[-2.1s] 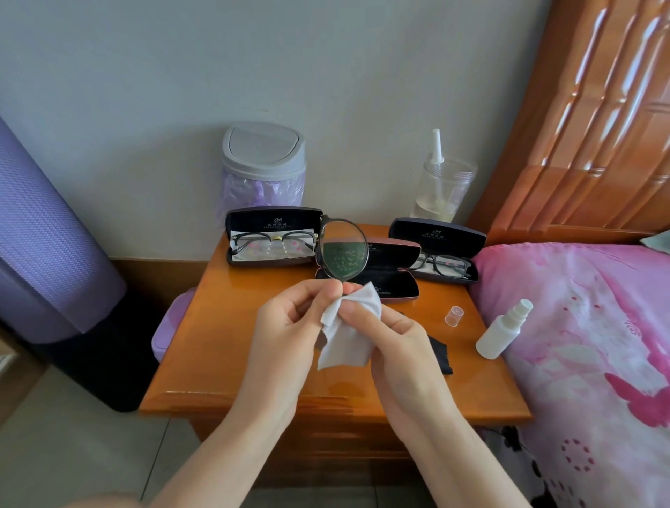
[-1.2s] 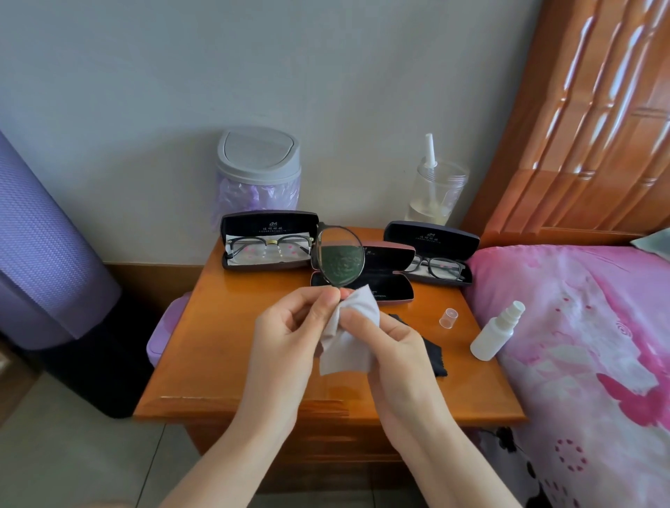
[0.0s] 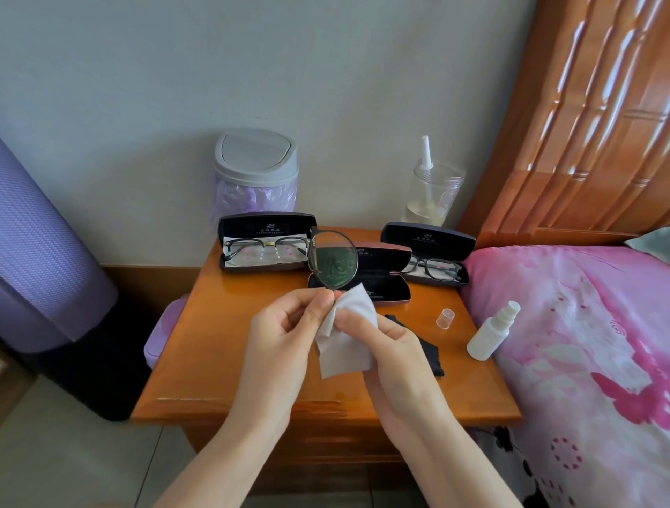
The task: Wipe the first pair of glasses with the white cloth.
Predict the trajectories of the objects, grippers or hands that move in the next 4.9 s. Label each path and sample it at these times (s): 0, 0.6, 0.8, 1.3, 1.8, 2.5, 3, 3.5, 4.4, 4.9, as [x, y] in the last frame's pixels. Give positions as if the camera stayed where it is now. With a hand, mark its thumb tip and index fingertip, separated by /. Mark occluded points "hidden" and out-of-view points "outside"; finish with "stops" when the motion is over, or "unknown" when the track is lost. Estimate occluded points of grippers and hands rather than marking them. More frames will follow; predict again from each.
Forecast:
round black-framed glasses: [331, 285] [317, 281] [316, 280] [332, 284] [318, 281] [329, 286] [334, 288] [333, 287] [342, 291] [325, 287]
white cleaning cloth: [347, 332] [354, 336] [343, 349] [347, 333] [341, 348] [342, 343] [348, 340] [364, 331] [352, 341] [345, 354]
left hand: [329, 289]/[343, 293] [305, 283]/[325, 279] [305, 284]/[323, 278] [329, 290]/[342, 291] [307, 286]/[327, 283] [323, 291]/[340, 293] [331, 293]/[348, 298] [328, 290]/[355, 293] [336, 295]/[354, 304] [317, 290]/[337, 290]
right hand: [332, 314]/[317, 320] [351, 326]/[333, 331] [321, 343]/[320, 342] [335, 315]/[318, 324] [320, 350]/[318, 352] [322, 335]/[314, 337] [332, 326]/[317, 333] [360, 319]/[338, 318] [338, 325]/[325, 332] [326, 353]/[322, 350]

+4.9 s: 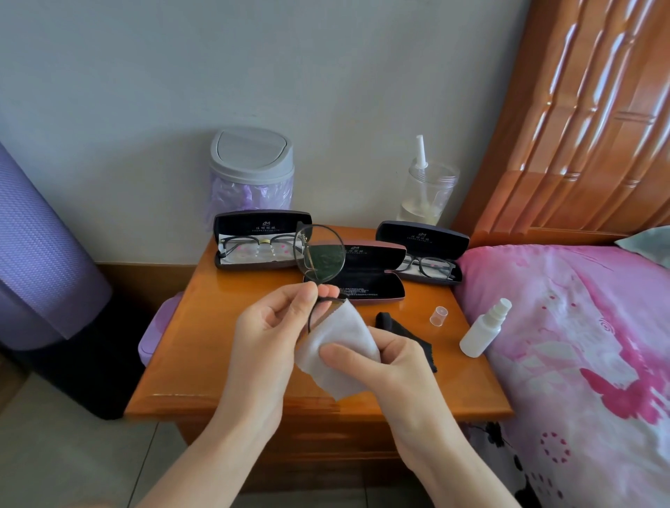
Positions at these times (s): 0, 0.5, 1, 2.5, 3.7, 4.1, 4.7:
round black-framed glasses: [319, 283] [328, 287] [315, 283] [341, 315] [357, 343] [367, 313] [361, 313]
white cleaning cloth: [338, 349] [350, 329] [345, 354] [404, 294] [383, 306] [378, 326] [383, 311]
left hand: [311, 286]/[331, 286] [325, 291]/[341, 295] [303, 286]/[322, 282] [336, 305]/[356, 316] [365, 330]/[377, 334] [365, 324]/[376, 326] [365, 330]/[368, 308]
right hand: [319, 348]/[316, 345] [352, 311]/[333, 318] [349, 337]/[322, 354] [430, 294]/[377, 311] [387, 289]/[362, 286] [373, 316]/[364, 309] [387, 305]/[362, 299]

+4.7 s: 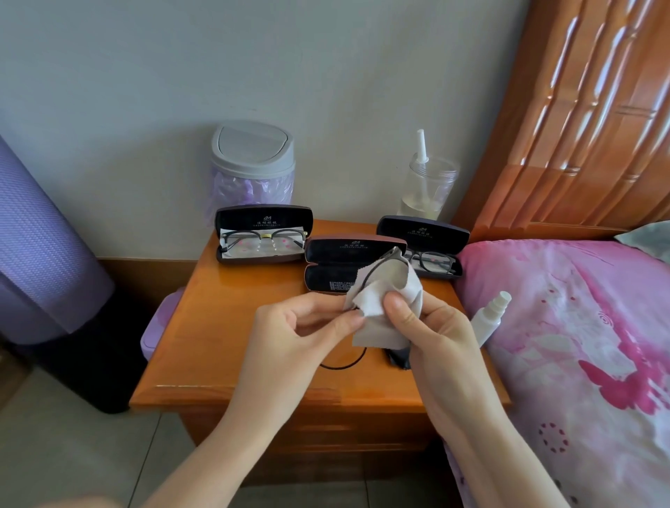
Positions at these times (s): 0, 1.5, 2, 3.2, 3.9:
round black-framed glasses: [363, 304] [365, 305] [355, 344] [357, 342] [363, 307]
white cleaning cloth: [384, 303] [402, 304] [394, 303] [399, 293] [387, 324]
left hand: [366, 321]/[369, 299] [373, 321]/[377, 300] [370, 326]/[384, 293] [378, 326]/[381, 313] [364, 317]/[370, 305]
right hand: [388, 297]/[364, 291] [401, 287]/[381, 287] [395, 284]/[381, 278] [403, 272]/[378, 277] [380, 318]/[373, 305]

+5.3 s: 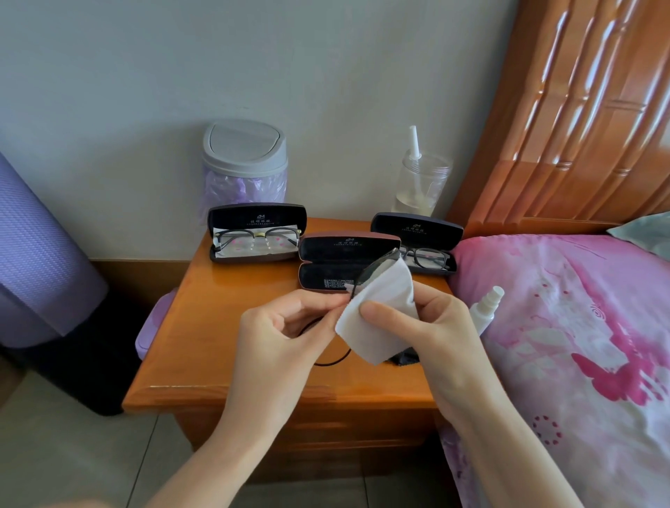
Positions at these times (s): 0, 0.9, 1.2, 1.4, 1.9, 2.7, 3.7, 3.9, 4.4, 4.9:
round black-framed glasses: [353, 297] [352, 300] [347, 294] [352, 298] [339, 337] [354, 299] [338, 344] [339, 342] [358, 307] [347, 297]
white cleaning cloth: [379, 312] [400, 306] [380, 322] [380, 318] [381, 295] [383, 313] [376, 307] [377, 312] [399, 300] [388, 322]
left hand: [355, 318]/[360, 297] [349, 306]/[353, 294] [340, 303]/[348, 291] [353, 313]/[359, 296] [345, 316]/[357, 303] [352, 311]/[358, 294] [358, 318]/[363, 303] [361, 317]/[366, 303] [359, 315]/[365, 299] [344, 302]/[348, 289]
right hand: [356, 310]/[360, 295] [396, 283]/[382, 286] [375, 306]/[365, 299] [359, 302]/[357, 298] [394, 272]/[367, 266] [370, 314]/[366, 302] [359, 291]/[358, 293] [367, 302]/[360, 297] [395, 279]/[381, 277] [387, 308]/[371, 309]

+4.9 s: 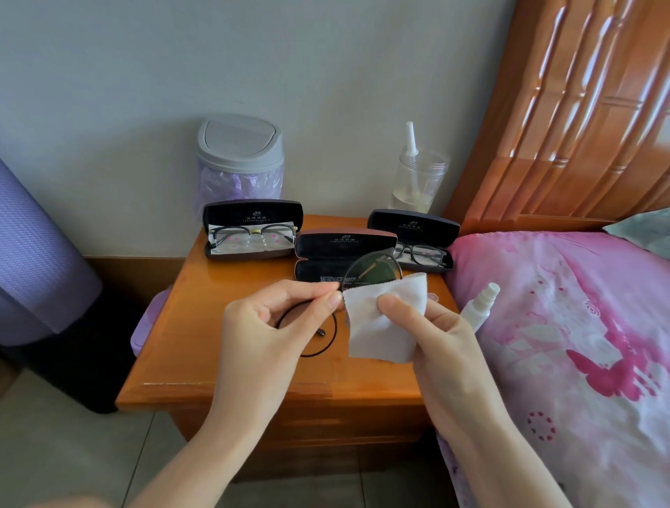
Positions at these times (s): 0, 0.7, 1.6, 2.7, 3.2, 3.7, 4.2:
round black-framed glasses: [342, 293] [337, 291] [330, 344] [330, 337] [337, 285] [337, 327] [327, 310]
white cleaning cloth: [383, 318] [368, 321] [368, 308] [375, 295] [361, 318] [376, 280] [360, 310]
left hand: [339, 299]/[343, 285] [328, 297]/[340, 284] [345, 314]/[356, 300] [342, 307]/[356, 296] [332, 299]/[343, 286] [351, 313]/[358, 303] [338, 308]/[353, 295]
right hand: [382, 304]/[366, 306] [363, 302]/[354, 300] [356, 281]/[352, 285] [378, 277]/[360, 278] [369, 298]/[351, 295] [389, 266]/[365, 263] [364, 289]/[348, 288]

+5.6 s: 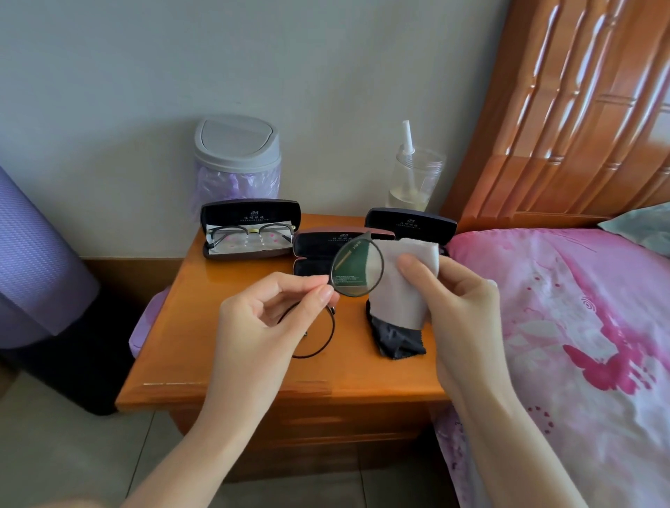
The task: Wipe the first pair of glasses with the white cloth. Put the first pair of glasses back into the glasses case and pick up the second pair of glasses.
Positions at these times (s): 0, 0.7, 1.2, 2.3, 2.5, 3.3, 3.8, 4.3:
round black-framed glasses: [332, 291] [338, 294] [308, 282] [306, 290] [325, 272] [323, 276] [349, 252] [345, 265]
white cleaning cloth: [401, 281] [375, 296] [367, 317] [350, 339] stops
left hand: [332, 293]/[337, 283] [337, 300]/[342, 287] [306, 283]/[311, 273] [305, 282]/[312, 277] [281, 254]/[294, 238] [260, 252]/[287, 247] [288, 257]/[294, 244] [302, 278]/[300, 255]
right hand: [405, 259]/[394, 257] [366, 286]/[358, 288] [368, 282]/[368, 321] [370, 266]/[358, 265] [392, 252]/[378, 249] [382, 266]/[372, 261] [395, 241]/[388, 240] [388, 254]/[378, 250]

